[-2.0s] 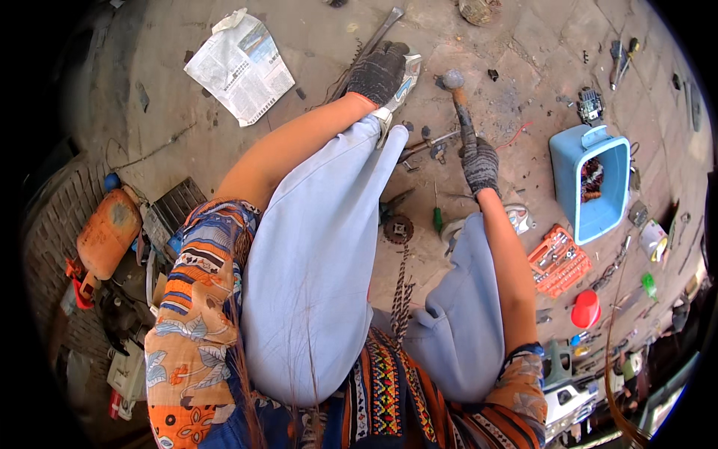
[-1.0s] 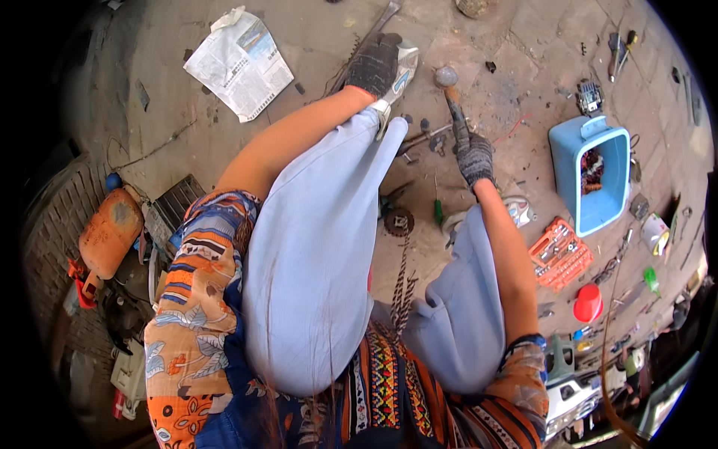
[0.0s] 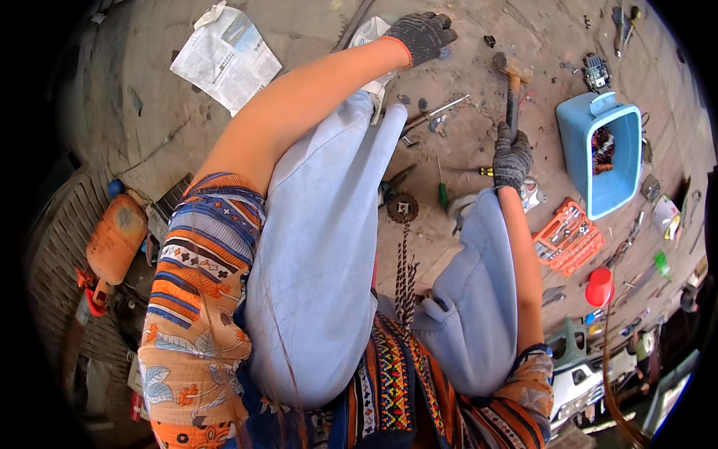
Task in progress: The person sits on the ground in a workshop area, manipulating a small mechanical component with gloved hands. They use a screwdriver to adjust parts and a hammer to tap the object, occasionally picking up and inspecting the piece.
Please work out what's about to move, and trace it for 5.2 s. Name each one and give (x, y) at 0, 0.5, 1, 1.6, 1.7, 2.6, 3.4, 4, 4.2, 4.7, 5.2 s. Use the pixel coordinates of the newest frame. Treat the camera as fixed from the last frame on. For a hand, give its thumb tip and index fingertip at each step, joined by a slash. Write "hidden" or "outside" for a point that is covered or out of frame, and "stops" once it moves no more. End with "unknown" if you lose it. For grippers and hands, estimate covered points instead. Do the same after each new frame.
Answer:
hammer with rusty head and dark handle: (513, 99) (514, 103) (537, 107) stops
small component with bent metal strip: hidden (461, 61) (514, 127) (501, 121) (500, 122) (531, 135) (545, 123) (526, 105) (520, 99) (506, 88) (491, 77)
left hand: (440, 44)/(450, 34) (463, 67)/(466, 51) (511, 126)/(513, 117) (503, 135)/(513, 117) (499, 134)/(510, 116) (520, 132)/(532, 117) (534, 124)/(553, 112) (550, 123)/(556, 124) (540, 118)/(549, 118) (501, 67)/(503, 83) (490, 59)/(486, 76)
right hand: (502, 125)/(507, 136) (501, 121)/(512, 111) (504, 131)/(513, 117) (496, 146)/(507, 118) (492, 144)/(507, 115) (520, 135)/(533, 116) (547, 139)/(523, 127) (496, 150)/(500, 127) (524, 138)/(509, 124) (495, 133)/(481, 116) (475, 144)/(464, 137)

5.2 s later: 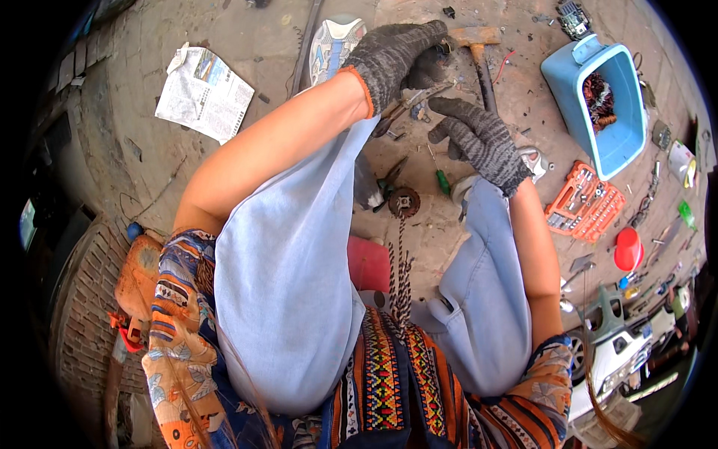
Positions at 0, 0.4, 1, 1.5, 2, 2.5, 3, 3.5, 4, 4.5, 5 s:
small component with bent metal strip: (445, 47) (462, 72) (472, 87) (489, 97) (494, 69) (488, 65) (485, 76) (464, 69) (471, 63) (482, 66) (483, 70)
left hand: (437, 29)/(442, 47) (454, 52)/(463, 62) (472, 71)/(477, 69) (478, 108)/(490, 81) (473, 75)/(479, 67) (471, 57)/(483, 65) (477, 71)/(482, 68) (454, 56)/(467, 56) (464, 71)/(480, 57) (473, 73)/(476, 62) (465, 82)/(478, 68)
right hand: (449, 122)/(439, 117) (470, 91)/(470, 80) (496, 88)/(483, 87) (503, 89)/(490, 88) (504, 86)/(493, 79) (488, 86)/(496, 80) (479, 95)/(488, 85) (465, 94)/(474, 83) (473, 86)/(483, 84) (477, 87)/(481, 85) (489, 95)/(474, 89)

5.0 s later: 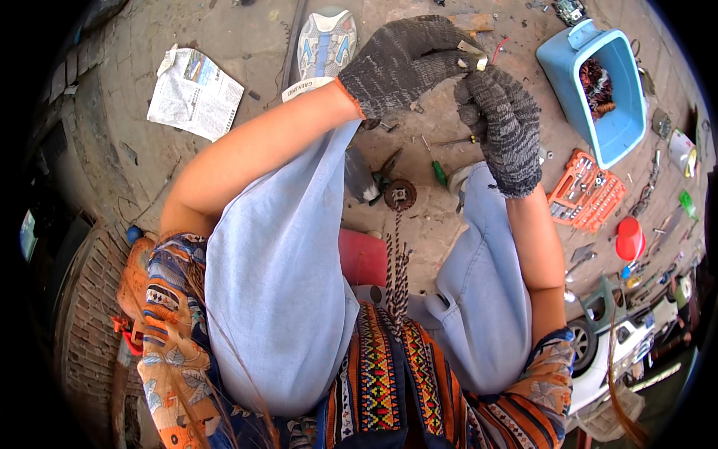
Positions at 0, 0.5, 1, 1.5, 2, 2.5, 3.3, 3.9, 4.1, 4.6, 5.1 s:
small component with bent metal strip: (473, 56) (477, 53) (484, 67) (481, 73) (477, 75) hidden hidden (512, 112) (512, 113) (481, 93) hidden
left hand: (456, 70)/(468, 54) (453, 74)/(467, 52) (473, 80)/(488, 64) (487, 69)/(505, 38) (469, 87)/(492, 57) (474, 75)/(495, 50) (457, 100)/(466, 107) (469, 155)/(490, 112) (473, 118)/(485, 82) (456, 77)/(485, 87) (456, 105)/(494, 81)
right hand: (481, 82)/(466, 76) (478, 80)/(465, 70) (478, 91)/(481, 71) (503, 88)/(489, 78) (493, 96)/(491, 79) (471, 79)/(477, 67) (461, 123)/(471, 102) (512, 107)/(510, 84) (510, 112)/(514, 88) (472, 124)/(485, 108) (470, 104)/(478, 88)

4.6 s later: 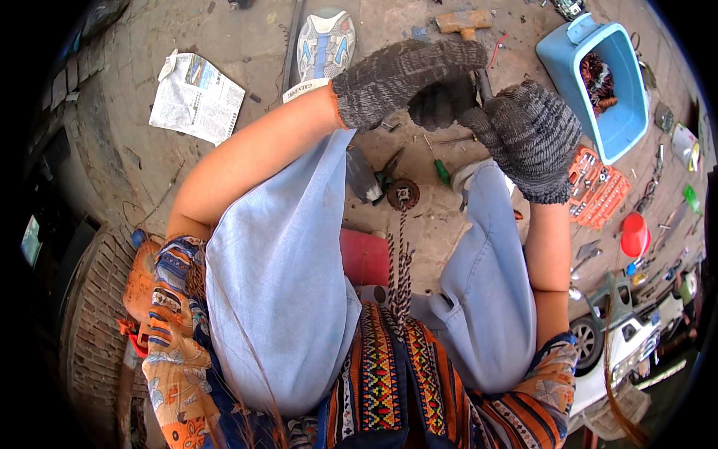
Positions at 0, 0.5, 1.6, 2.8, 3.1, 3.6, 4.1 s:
hammer with rusty head and dark handle: (468, 36) (468, 36) (468, 36) (468, 36) (468, 36) (468, 36) (471, 59)
small component with bent metal strip: (480, 90) hidden (455, 101) (475, 54) (449, 44) (415, 33) (390, 27)
left hand: (454, 74)/(484, 84) (455, 103)/(493, 78) (440, 24)/(463, 65) (456, 74)/(455, 46) (434, 57)/(449, 43) (397, 31)/(390, 22) (387, 19)/(384, 12)
right hand: (473, 122)/(485, 105) (470, 102)/(478, 85) (474, 91)/(462, 86) (482, 67)/(458, 68) (451, 70)/(430, 67) (461, 94)/(472, 78) (480, 86)/(470, 100)

